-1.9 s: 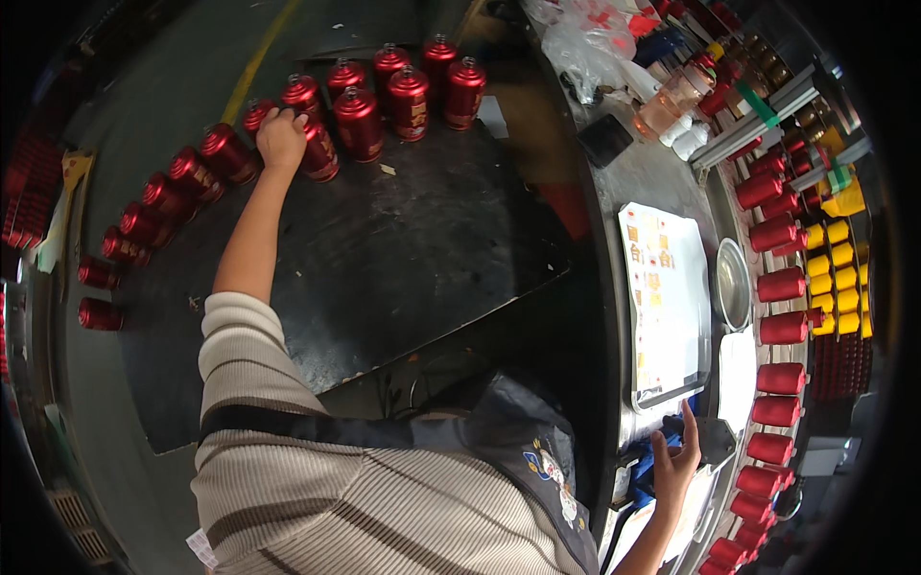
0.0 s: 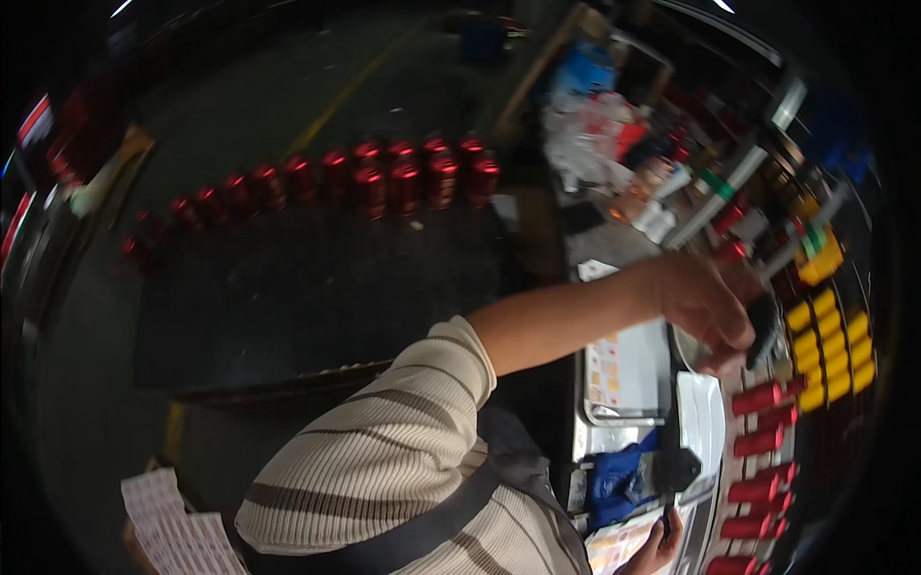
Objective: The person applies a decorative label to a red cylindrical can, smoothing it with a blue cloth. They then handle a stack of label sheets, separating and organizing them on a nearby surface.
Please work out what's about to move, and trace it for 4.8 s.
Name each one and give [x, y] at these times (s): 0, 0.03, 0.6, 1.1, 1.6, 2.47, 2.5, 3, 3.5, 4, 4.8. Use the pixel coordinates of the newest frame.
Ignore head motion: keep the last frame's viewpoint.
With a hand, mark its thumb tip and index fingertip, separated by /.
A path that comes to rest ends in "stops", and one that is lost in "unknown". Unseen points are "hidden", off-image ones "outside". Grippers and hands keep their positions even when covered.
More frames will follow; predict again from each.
left hand: [760, 383]/[741, 390] [750, 367]/[734, 376] [678, 483]/[682, 467] [663, 481]/[659, 466] [687, 483]/[688, 481] [628, 565]/[630, 571] [627, 566]/[629, 572] [624, 574]/outside [670, 513]/[667, 516] outside [673, 539]/[670, 540]
right hand: [655, 519]/[665, 505] [659, 518]/[669, 504] [661, 535]/[668, 524] [668, 524]/[675, 515] outside outside outside outside outside outside outside

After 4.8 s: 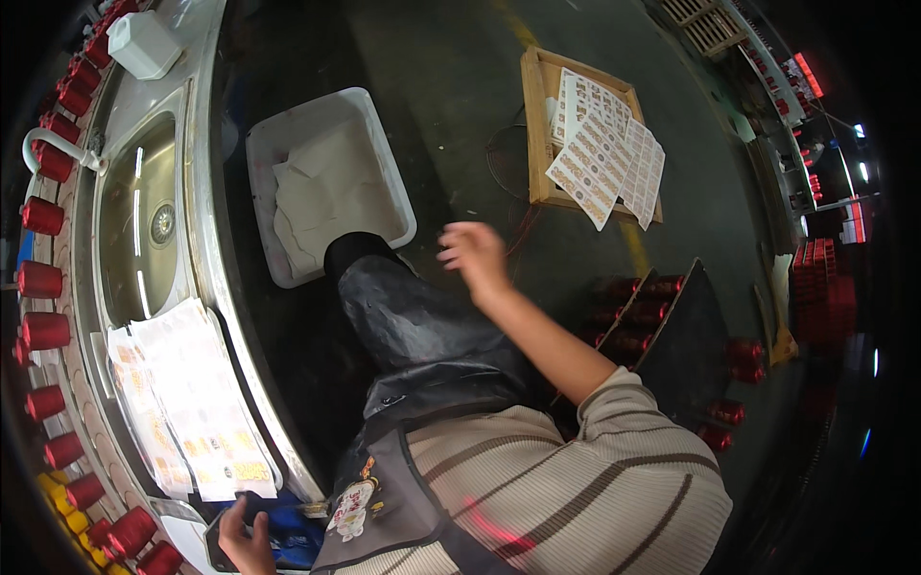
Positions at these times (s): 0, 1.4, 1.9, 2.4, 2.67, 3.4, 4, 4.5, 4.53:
stack of gold-striped label sheets: hidden hidden hidden hidden hidden [578, 165] [598, 177] stops
pile of printed character label sheets: [607, 152] [628, 167] [636, 161] [633, 153] [633, 150] [631, 146] [638, 142] [645, 152] [645, 151]
left hand: [245, 514]/[237, 503] [292, 392]/[293, 356] [544, 191]/[553, 176] [568, 150]/[568, 123] [564, 151]/[569, 123] [567, 150]/[577, 127] [599, 165]/[579, 139] [603, 164]/[590, 159] [603, 161]/[591, 160]
right hand: [451, 238]/[448, 234] [655, 206]/[665, 207] [578, 171]/[574, 155] [578, 166]/[571, 159] [576, 167]/[570, 160] [586, 162]/[586, 158] [607, 154]/[608, 150] [612, 150]/[614, 145] [612, 148]/[614, 144]

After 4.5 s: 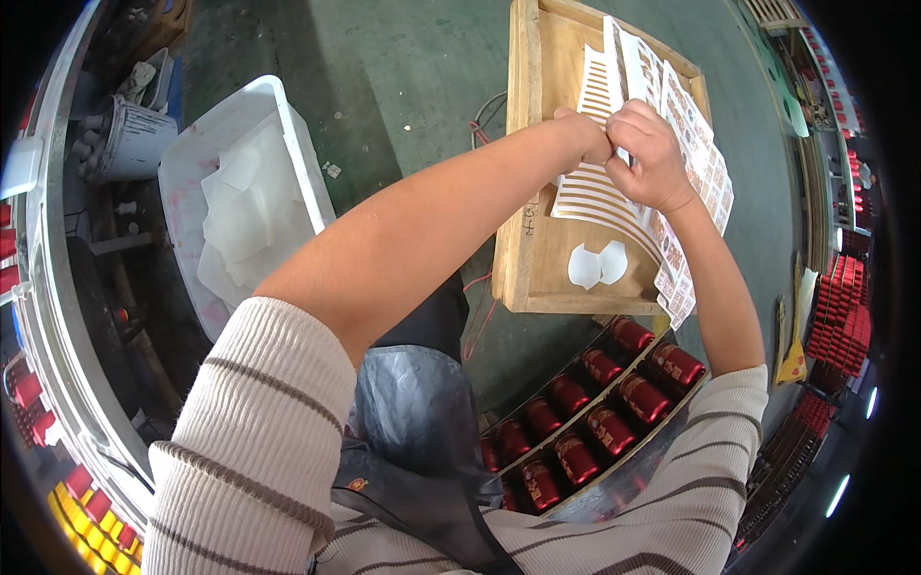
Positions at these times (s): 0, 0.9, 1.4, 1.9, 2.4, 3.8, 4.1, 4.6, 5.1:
stack of gold-striped label sheets: [596, 190] [604, 199] [551, 121] [369, 103] [300, 307] [268, 469] [270, 459] [297, 432] [265, 457]
pile of printed character label sheets: [682, 149] [681, 147] [676, 146] [664, 167] stops
left hand: [607, 158]/[589, 153] [607, 156]/[599, 156] [519, 90]/[516, 87] [218, 143]/[247, 121] [241, 398]/[224, 348] [202, 507]/[196, 452] [215, 492]/[198, 443] [279, 490]/[246, 490] [221, 486]/[190, 453]
right hand: [617, 152]/[620, 146] [615, 157]/[617, 150] [598, 154]/[599, 151] [533, 194]/[532, 162] [401, 302]/[395, 259] [366, 505]/[343, 452] [384, 504]/[354, 434] [317, 445]/[318, 407] [370, 494]/[362, 443]

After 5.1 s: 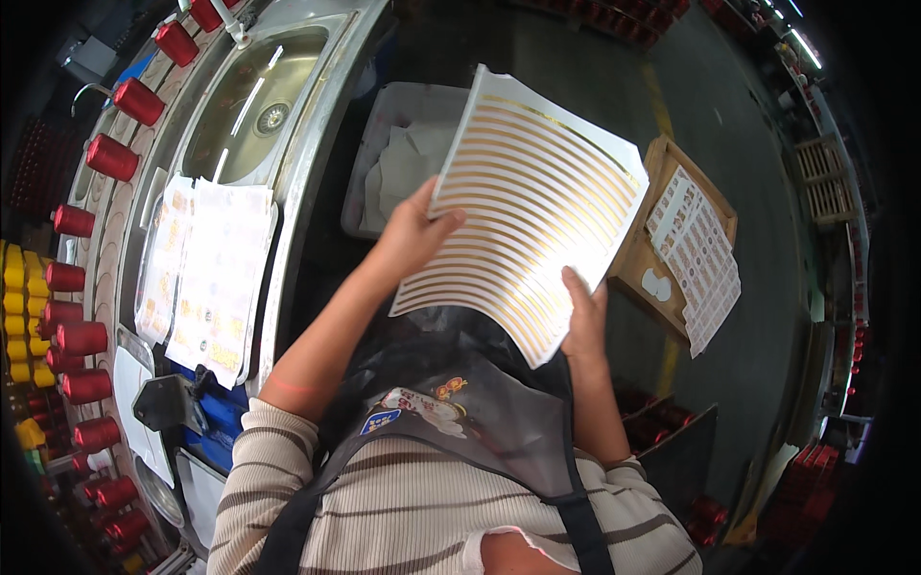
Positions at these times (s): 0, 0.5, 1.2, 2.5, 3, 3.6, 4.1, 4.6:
stack of gold-striped label sheets: [518, 216] [490, 249] [503, 255] [494, 264] [497, 272] [485, 284] [491, 288] [493, 298]
left hand: [461, 215]/[458, 185] [425, 231]/[439, 216] [430, 237]/[438, 223] [422, 257]/[447, 249] [433, 246]/[447, 246] [439, 258]/[453, 252] [443, 258]/[460, 247] [450, 269]/[468, 257]
right hand: [562, 272]/[566, 245] [564, 281]/[533, 261] [588, 278]/[552, 262] [546, 292]/[523, 270] [539, 285]/[522, 271] [515, 301]/[501, 276] [512, 328]/[507, 293] [508, 336]/[516, 288]

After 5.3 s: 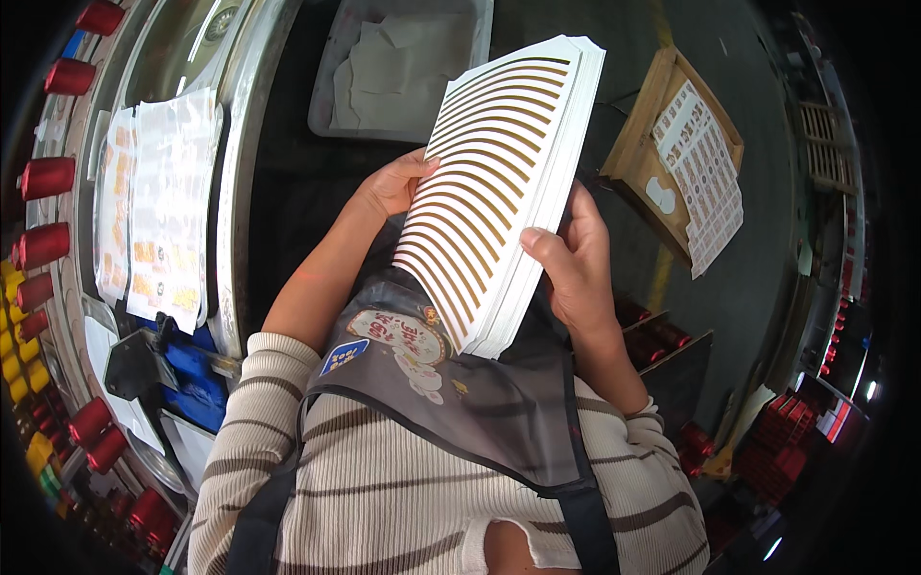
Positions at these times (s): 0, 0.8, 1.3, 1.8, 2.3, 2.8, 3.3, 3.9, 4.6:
left hand: [438, 162]/[457, 152] [439, 162]/[457, 156] [440, 165]/[459, 155] [439, 165]/[459, 156] [438, 165]/[460, 156] [440, 165]/[459, 159] [442, 167]/[462, 165] stops
right hand: [529, 229]/[532, 173] [525, 227]/[529, 174] [522, 233]/[525, 175] [522, 234]/[524, 176] [524, 235]/[524, 175] [518, 226]/[521, 172] [513, 203]/[512, 158] stops

